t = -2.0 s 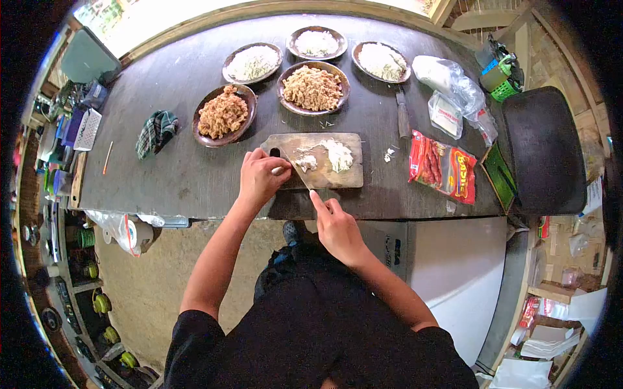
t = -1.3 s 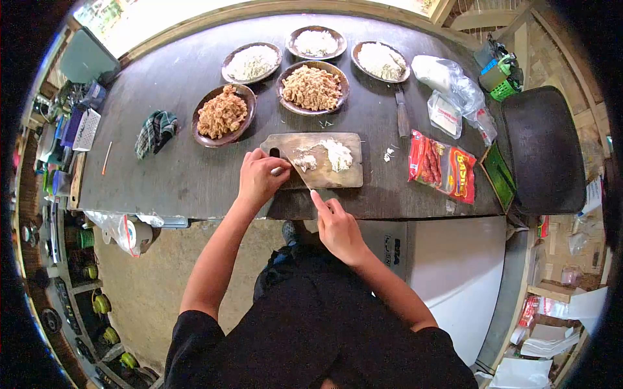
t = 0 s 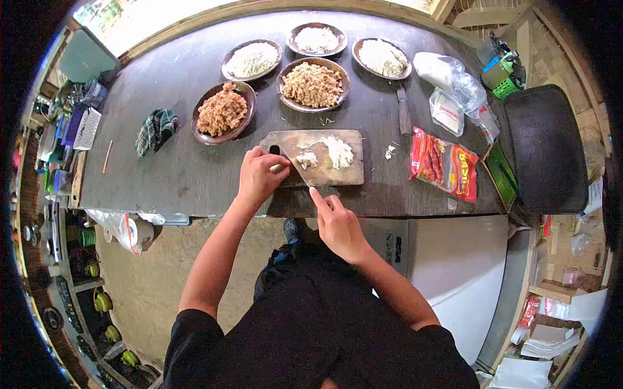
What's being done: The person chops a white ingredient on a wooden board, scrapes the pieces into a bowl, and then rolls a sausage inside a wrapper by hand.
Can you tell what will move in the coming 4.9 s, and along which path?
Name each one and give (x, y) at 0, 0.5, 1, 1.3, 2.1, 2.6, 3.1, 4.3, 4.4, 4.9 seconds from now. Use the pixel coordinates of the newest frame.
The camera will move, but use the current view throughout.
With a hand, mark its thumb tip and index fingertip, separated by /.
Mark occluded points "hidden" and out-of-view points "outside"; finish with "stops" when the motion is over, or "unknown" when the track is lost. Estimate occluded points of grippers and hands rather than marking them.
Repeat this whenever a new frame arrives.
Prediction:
green-handled kitchen knife: (307, 182) (309, 186) (311, 182) (308, 186) (306, 185) (309, 190) (313, 184) (323, 189) stops
left hand: (286, 169)/(285, 163) (285, 170)/(285, 166) (286, 171)/(286, 165) (285, 171)/(284, 165) (285, 172)/(284, 165) (284, 173)/(284, 168) (286, 172)/(285, 167) (299, 170)/(299, 164) stops
right hand: (321, 212)/(314, 188) (323, 217)/(316, 191) (323, 211)/(317, 188) (319, 217)/(313, 191) (319, 217)/(313, 191) (324, 218)/(317, 194) (325, 213)/(320, 189) (332, 218)/(328, 194) stops

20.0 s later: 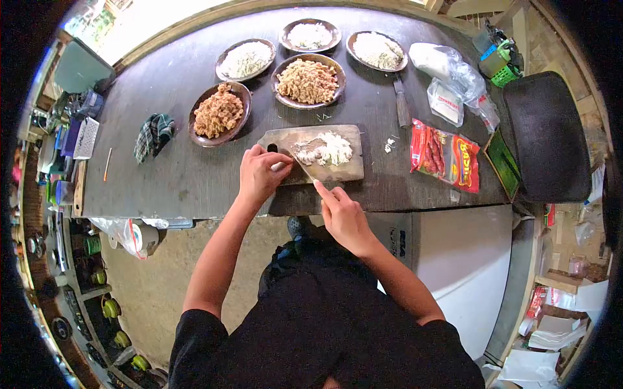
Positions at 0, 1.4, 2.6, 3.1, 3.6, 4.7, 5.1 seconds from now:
right hand: (324, 204)/(317, 180) (328, 208)/(320, 184) (324, 207)/(318, 182) (323, 209)/(315, 184) (323, 211)/(315, 187) (328, 214)/(319, 192) (322, 206)/(314, 182)

